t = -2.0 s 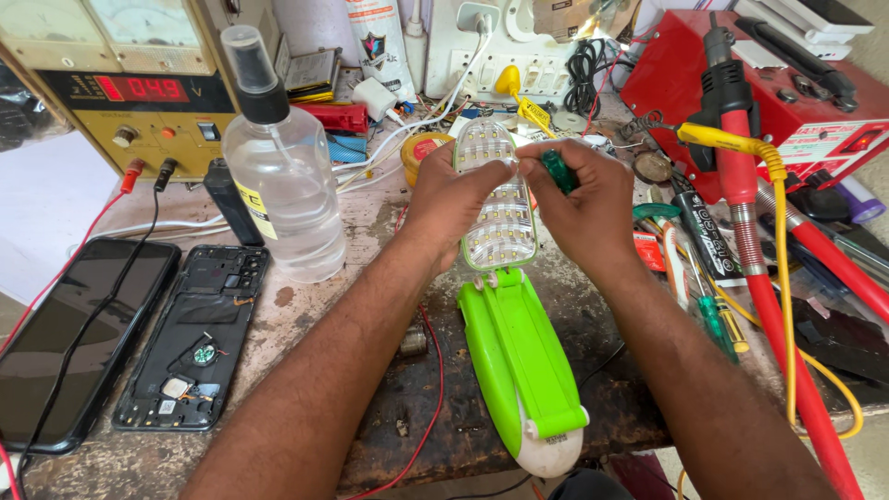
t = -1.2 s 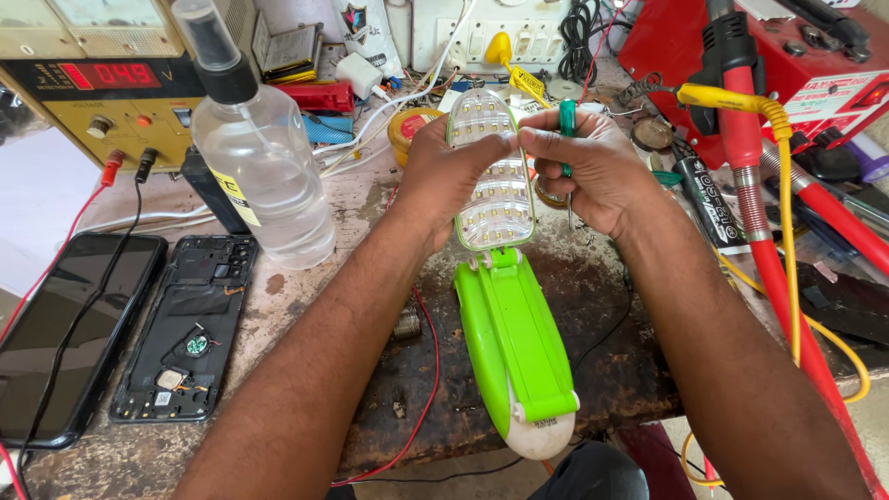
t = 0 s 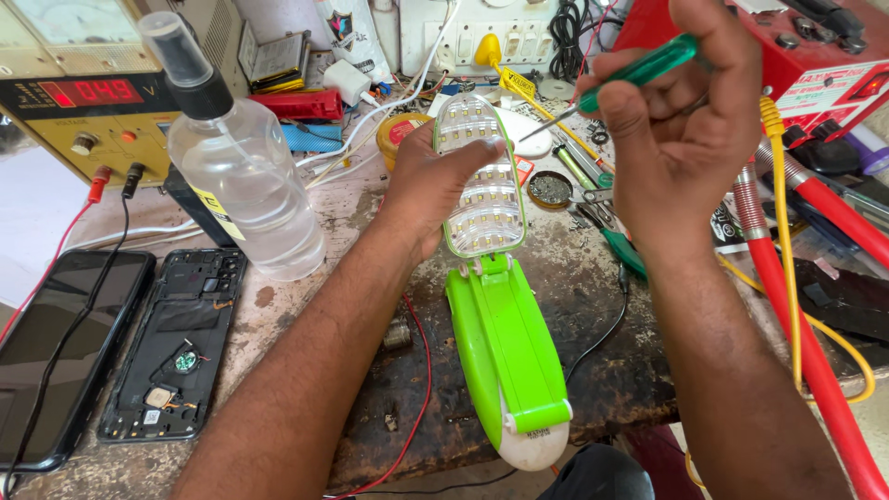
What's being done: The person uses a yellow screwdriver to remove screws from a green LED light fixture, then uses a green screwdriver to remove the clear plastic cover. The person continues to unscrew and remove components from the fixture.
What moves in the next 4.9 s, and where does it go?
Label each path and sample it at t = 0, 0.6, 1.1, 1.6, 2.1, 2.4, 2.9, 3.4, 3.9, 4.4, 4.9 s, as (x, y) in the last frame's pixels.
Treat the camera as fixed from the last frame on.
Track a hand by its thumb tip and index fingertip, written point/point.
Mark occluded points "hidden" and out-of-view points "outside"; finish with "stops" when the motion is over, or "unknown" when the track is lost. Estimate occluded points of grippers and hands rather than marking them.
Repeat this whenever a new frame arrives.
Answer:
green-handled screwdriver: (611, 89) (579, 104) (571, 107) (561, 117) (560, 113) (559, 116) (560, 122) (564, 113) (564, 106) (548, 119) (585, 126)
right hand: (608, 86)/(675, 29) (566, 110)/(620, 58) (561, 115)/(614, 61) (551, 118)/(593, 68) (552, 114)/(590, 45) (552, 114)/(584, 46) (559, 126)/(590, 31) (565, 116)/outside (561, 118)/(624, 0) (547, 121)/(564, 44) (558, 144)/(560, 112)

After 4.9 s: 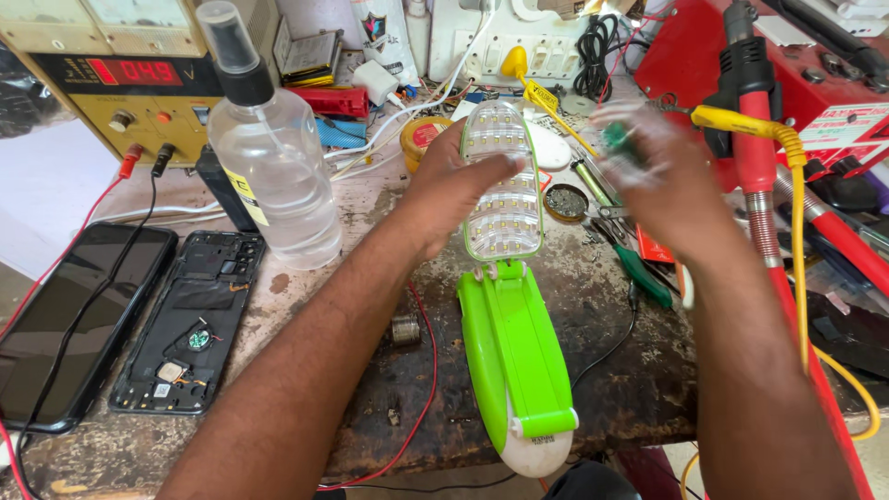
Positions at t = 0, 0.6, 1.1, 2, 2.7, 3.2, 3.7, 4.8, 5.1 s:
green folding LED lamp: (507, 283) (510, 283) (518, 280) (519, 279) (515, 282) (514, 281) (513, 281) (524, 277) (522, 278)
green-handled screwdriver: (617, 140) (575, 195) (514, 149) (534, 130) (516, 194) (597, 188) (571, 172) (528, 150) (524, 149)
left hand: (517, 164)/(510, 127) (484, 176)/(489, 120) (482, 189)/(483, 111) (472, 163)/(494, 123) (482, 158)/(484, 113) (479, 161)/(489, 118) (477, 165)/(487, 120) (483, 155)/(498, 117) (483, 156)/(504, 124)
right hand: (588, 156)/(592, 125) (556, 212)/(563, 196) (497, 159)/(478, 140) (499, 146)/(494, 113) (489, 214)/(481, 189) (570, 219)/(590, 176) (559, 193)/(560, 176) (492, 154)/(487, 141) (494, 152)/(488, 143)

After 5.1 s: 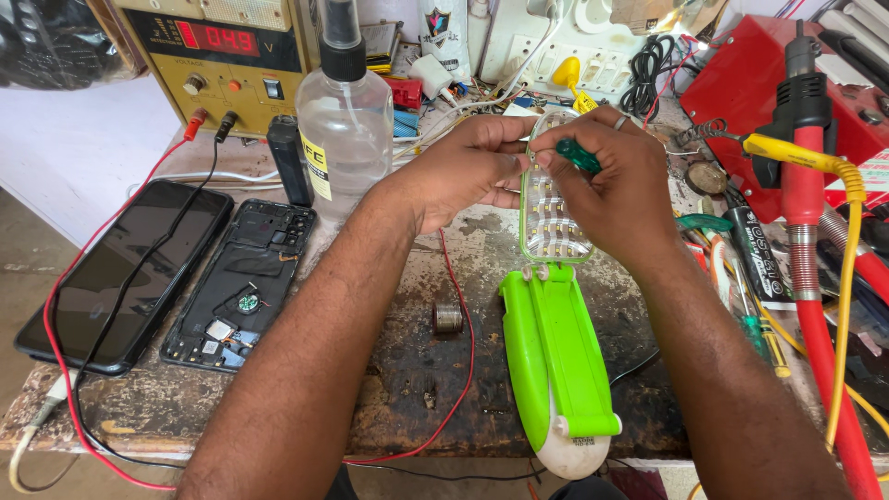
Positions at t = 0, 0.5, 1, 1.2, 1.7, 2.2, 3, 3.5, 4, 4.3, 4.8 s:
green-handled screwdriver: (578, 156) (581, 163) (581, 166) (590, 162) (629, 112) (624, 115) (604, 135) (595, 135) (587, 135) stops
left hand: (533, 158)/(555, 129) (535, 157)/(551, 128) (535, 161)/(546, 128) (533, 161)/(552, 133) (531, 162)/(544, 129) (531, 162)/(542, 128) (555, 188)/(561, 142) stops
right hand: (546, 156)/(542, 145) (552, 165)/(544, 146) (552, 168)/(544, 147) (555, 164)/(551, 129) (611, 116)/(691, 46) (599, 114)/(675, 45) (591, 135)/(624, 75) (576, 138)/(612, 50) (573, 151)/(622, 39) (571, 145)/(615, 45) (578, 143)/(620, 28)

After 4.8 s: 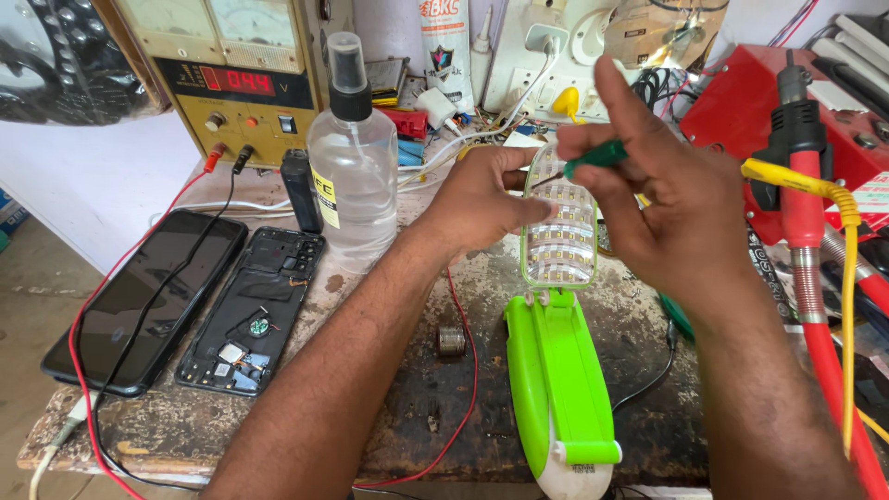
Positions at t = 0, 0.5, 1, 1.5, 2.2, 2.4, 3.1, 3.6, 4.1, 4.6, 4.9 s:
green folding LED lamp: (558, 310) (558, 311) (554, 313) (549, 314) (506, 306) (487, 303) (499, 306) stops
green-handled screwdriver: (585, 162) (583, 160) (571, 167) (547, 173) (679, 128) (620, 158) (547, 191) (582, 165) (652, 158) (629, 161) (552, 250)
left hand: (554, 213)/(566, 166) (554, 213)/(565, 164) (544, 216)/(560, 164) (528, 218)/(544, 177) (487, 194)/(498, 163) (473, 173)/(485, 158) (507, 177)/(514, 163) (513, 177)/(517, 163) (514, 178)/(518, 164) (511, 177)/(518, 160) (503, 176)/(512, 157)
right hand: (579, 172)/(614, 66) (576, 162)/(614, 64) (556, 180)/(589, 108) (544, 184)/(554, 113) (652, 141)/(650, 125) (590, 165)/(590, 163) (528, 199)/(538, 187) (559, 163)/(568, 162) (623, 163)/(611, 157) (595, 171)/(589, 165) (547, 282)/(542, 265)

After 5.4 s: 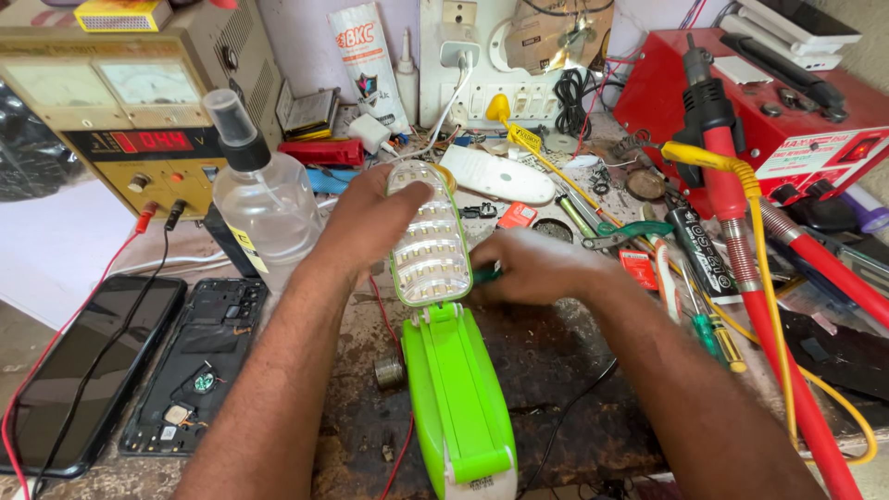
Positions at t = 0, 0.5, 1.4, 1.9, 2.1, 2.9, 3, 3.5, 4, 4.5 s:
green folding LED lamp: (442, 325) (461, 323) (478, 336) (484, 338) stops
green-handled screwdriver: (485, 275) (524, 157) (495, 120) (439, 150) (437, 151) (498, 149) (499, 159) (508, 112) (483, 127) (485, 113)
left hand: (429, 187)/(434, 180) (474, 182)/(458, 175) (487, 195)/(473, 216) (472, 173)/(485, 212) (453, 169)/(471, 204) (439, 168)/(439, 165) (437, 172)/(440, 169) (446, 163)/(443, 149) (449, 132)/(457, 122) (435, 144)/(436, 120)
right hand: (475, 297)/(467, 286) (498, 157)/(507, 139) (469, 127)/(481, 121) (407, 171)/(399, 155) (410, 172)/(397, 150) (449, 176)/(477, 135) (453, 185)/(483, 137) (460, 115)/(462, 101) (443, 171)/(435, 113) (452, 133)/(437, 105)

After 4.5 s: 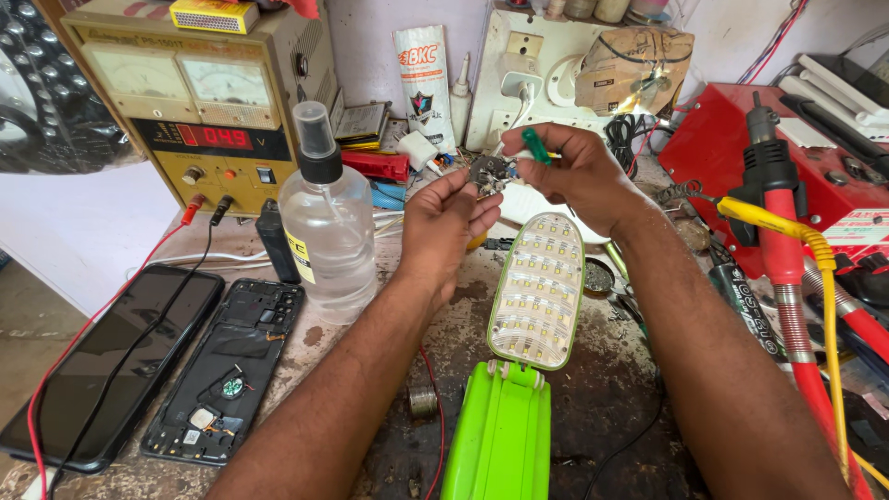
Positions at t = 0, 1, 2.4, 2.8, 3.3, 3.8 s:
left hand: (482, 172)/(485, 147) (486, 158)/(502, 142) (481, 154)/(497, 144) (479, 154)/(490, 136) (495, 161)/(488, 124) (495, 168)/(497, 131)
right hand: (501, 163)/(488, 134) (510, 150)/(498, 142) (505, 157)/(494, 148) (502, 173)/(506, 154) (504, 173)/(506, 153) (512, 150)/(500, 144)

